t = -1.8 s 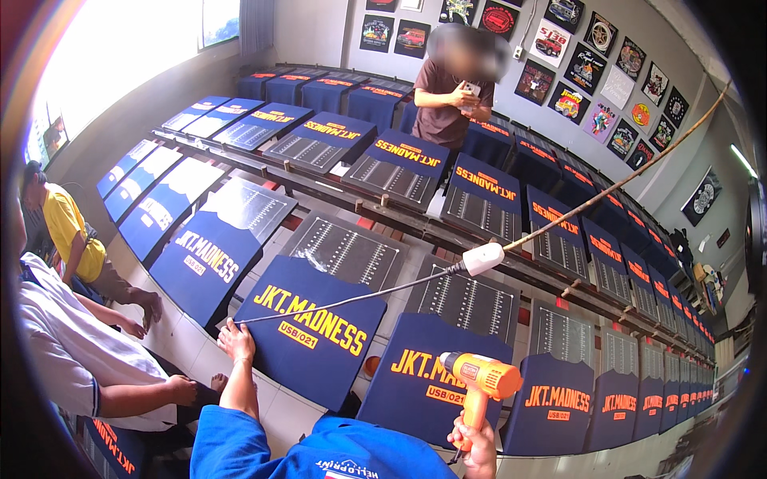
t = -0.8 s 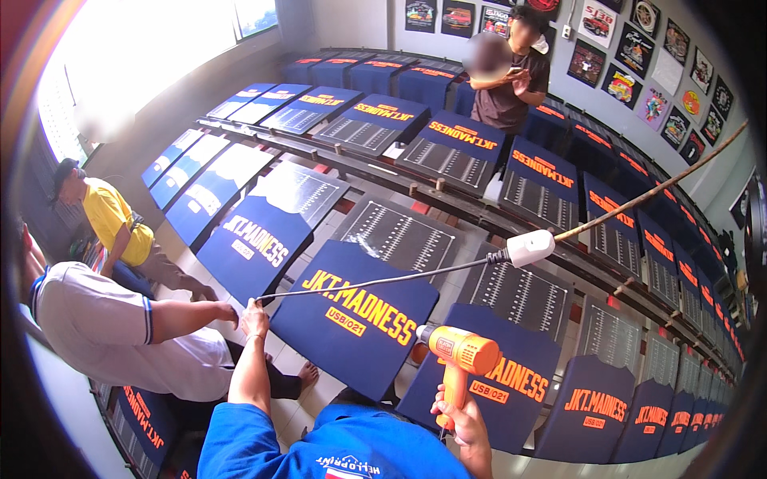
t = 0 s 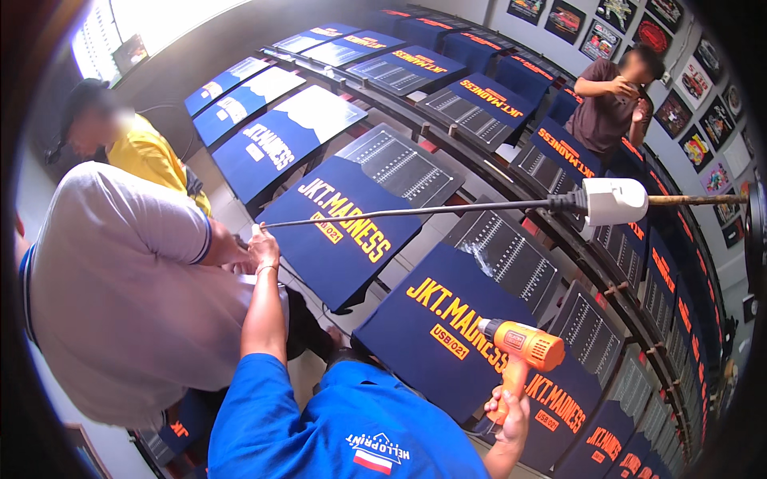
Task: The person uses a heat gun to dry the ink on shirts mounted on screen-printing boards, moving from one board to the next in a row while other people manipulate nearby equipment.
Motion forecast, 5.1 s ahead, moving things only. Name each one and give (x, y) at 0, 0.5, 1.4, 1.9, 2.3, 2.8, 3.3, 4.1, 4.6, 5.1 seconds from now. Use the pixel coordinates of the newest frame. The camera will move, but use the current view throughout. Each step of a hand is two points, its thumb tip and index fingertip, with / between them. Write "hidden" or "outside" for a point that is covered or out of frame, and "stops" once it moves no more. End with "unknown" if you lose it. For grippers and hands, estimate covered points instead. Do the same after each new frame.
orange heat gun: (523, 348) (544, 358) (554, 350) (543, 346) (541, 355) (532, 357) (538, 338) (532, 326) (519, 341) (512, 336)
power cord with white socket: (437, 210) (453, 268) (433, 335) (425, 385) (434, 349) (438, 351) (436, 372) (504, 431) (542, 421) (497, 326)
left hand: (262, 224)/(261, 230) (285, 249)/(281, 245) (274, 322)/(281, 339) (283, 334)/(281, 342) (282, 323)/(292, 340) (288, 323)/(297, 339) (291, 344)/(298, 361) (384, 406)/(379, 402) (461, 432)/(446, 428) (392, 355)/(378, 363)
right hand: (509, 392)/(506, 376) (529, 391)/(531, 379) (551, 380)/(545, 372) (539, 384)/(536, 374) (539, 388)/(533, 382) (526, 392)/(521, 385) (530, 371)/(527, 366) (526, 357)/(521, 351) (516, 375)/(509, 368) (510, 370)/(504, 364)

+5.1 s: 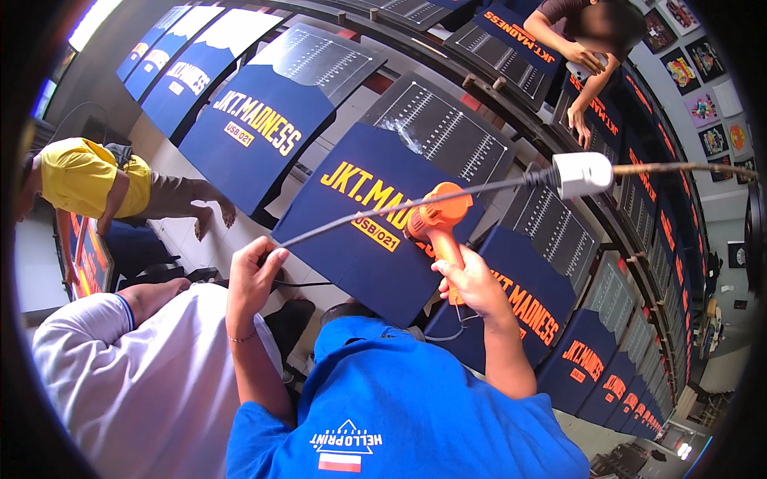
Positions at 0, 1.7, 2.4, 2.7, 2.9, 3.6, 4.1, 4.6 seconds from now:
orange heat gun: (439, 219) (437, 186) (422, 174) (411, 184) (426, 186) (418, 197) (406, 170) (398, 192)
power cord with white socket: (413, 205) (375, 156) (384, 153) (375, 197) (365, 193) (375, 186) (316, 184) (177, 87)
left hand: (284, 250)/(274, 262) (220, 192)/(222, 206) (248, 159)/(244, 174) (250, 169)/(244, 183) (242, 181)/(238, 196) (256, 173)/(250, 181) (187, 157)/(190, 168) (147, 127)/(147, 139)
right hand: (440, 262)/(435, 255) (432, 225)/(430, 220) (416, 213)/(415, 212) (407, 225)/(406, 225) (417, 231)/(416, 231) (392, 227)/(394, 229) (386, 197)/(387, 200) (372, 228)/(377, 229)

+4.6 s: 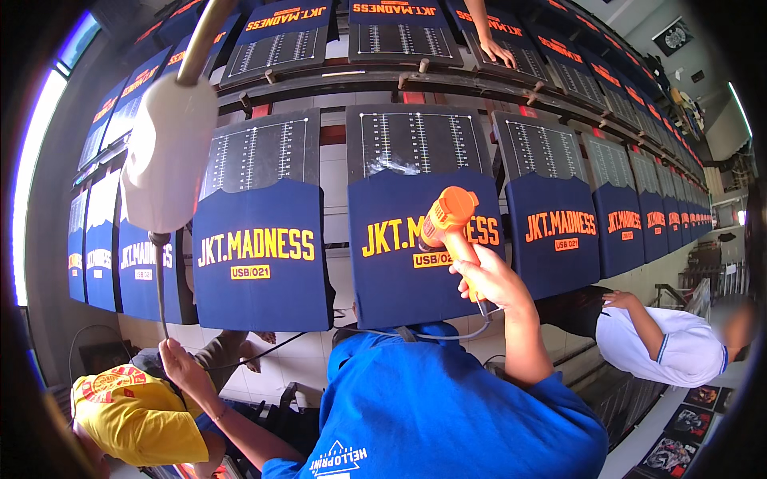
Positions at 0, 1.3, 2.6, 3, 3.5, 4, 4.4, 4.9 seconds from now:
orange heat gun: (451, 222) (416, 227) (386, 218) (386, 228) (376, 218) (371, 233) (434, 241) (441, 242)
power cord with white socket: (161, 281) (295, 213) (321, 219) (328, 227) (332, 244) (334, 232) (338, 223) (343, 219)
left hand: (169, 340)/(180, 349) (224, 309)/(231, 320) (238, 314)/(244, 324) (243, 318)/(248, 328) (252, 328)/(257, 336) (254, 323)/(257, 330) (255, 317)/(260, 328) (261, 314)/(265, 325)
right hand: (459, 263)/(455, 260) (429, 269)/(427, 263) (398, 259)/(399, 254) (401, 272)/(403, 266) (390, 260)/(393, 256) (389, 275)/(391, 268) (447, 285)/(444, 276) (451, 287)/(448, 275)

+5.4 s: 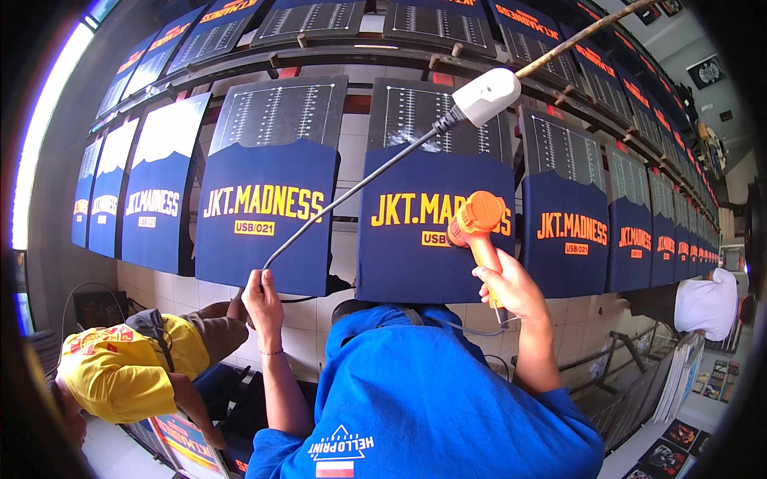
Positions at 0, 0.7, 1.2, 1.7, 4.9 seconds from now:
orange heat gun: (477, 225) (502, 233) (461, 195) (369, 151) (140, 185)
power cord with white socket: (360, 186) (381, 180) (372, 184) (462, 324) hidden
left hand: (265, 269)/(267, 282) (285, 268)/(286, 282) (275, 279)/(282, 289) (355, 415)/(373, 385) unknown
right hand: (479, 270)/(477, 260) (507, 275)/(503, 263) (480, 240)/(471, 225) (406, 193)/(396, 190) (134, 217)/(143, 211)

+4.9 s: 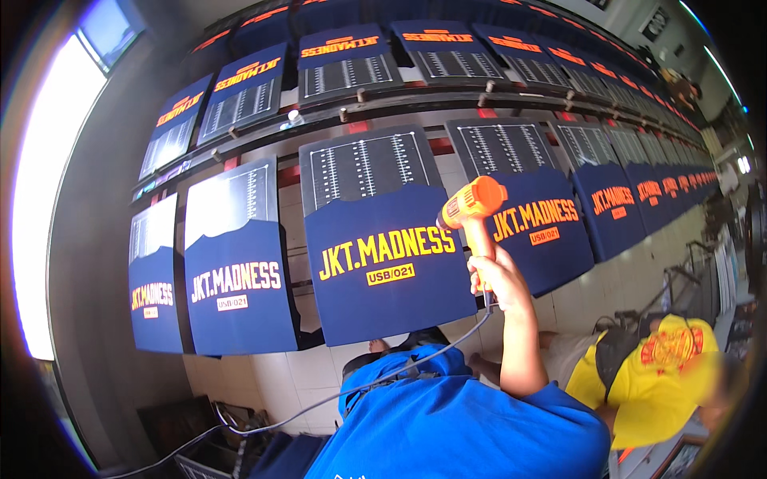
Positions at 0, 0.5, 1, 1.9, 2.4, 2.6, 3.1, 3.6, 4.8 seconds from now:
orange heat gun: (473, 210) (471, 214) (464, 210) (456, 232) (447, 211) (432, 208) (430, 213) (426, 238) (398, 214)
power cord with white socket: hidden hidden (211, 405) (136, 279) (204, 249) (209, 242) (212, 219) stops
right hand: (475, 257)/(471, 248) (468, 246)/(464, 249) (464, 244)/(461, 248) (455, 269)/(454, 272) (442, 246)/(441, 250) (437, 241)/(435, 246) (431, 251)/(432, 255) (428, 278)/(430, 280) (404, 249)/(405, 255)

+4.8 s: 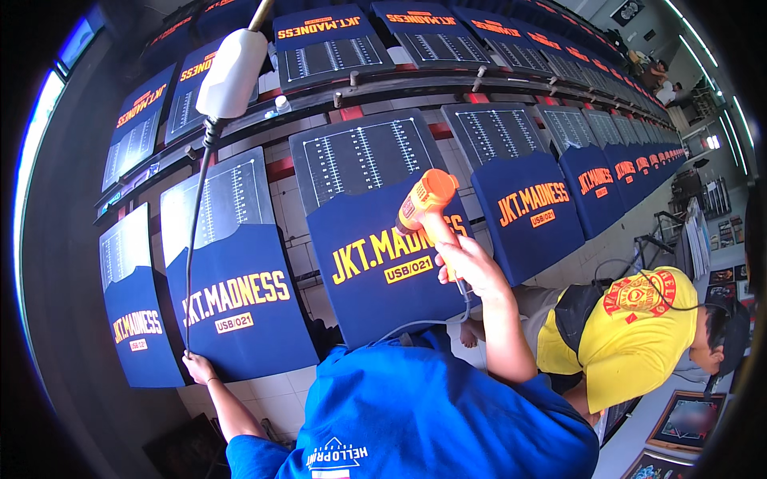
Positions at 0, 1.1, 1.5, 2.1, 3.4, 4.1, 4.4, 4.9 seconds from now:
orange heat gun: (428, 207) (416, 220) (417, 228) (398, 211) (348, 231) (343, 257) (332, 263) (331, 251)
power cord with white socket: (193, 228) (211, 234) (211, 225) (220, 227) (236, 221) (227, 226) (236, 226) (227, 220)
right hand: (440, 245)/(437, 249) (429, 262)/(428, 265) (434, 270)/(433, 273) (413, 255)/(413, 257) (375, 267)/(377, 269) (374, 297)/(376, 297) (364, 305)/(369, 304) (358, 289)/(363, 290)

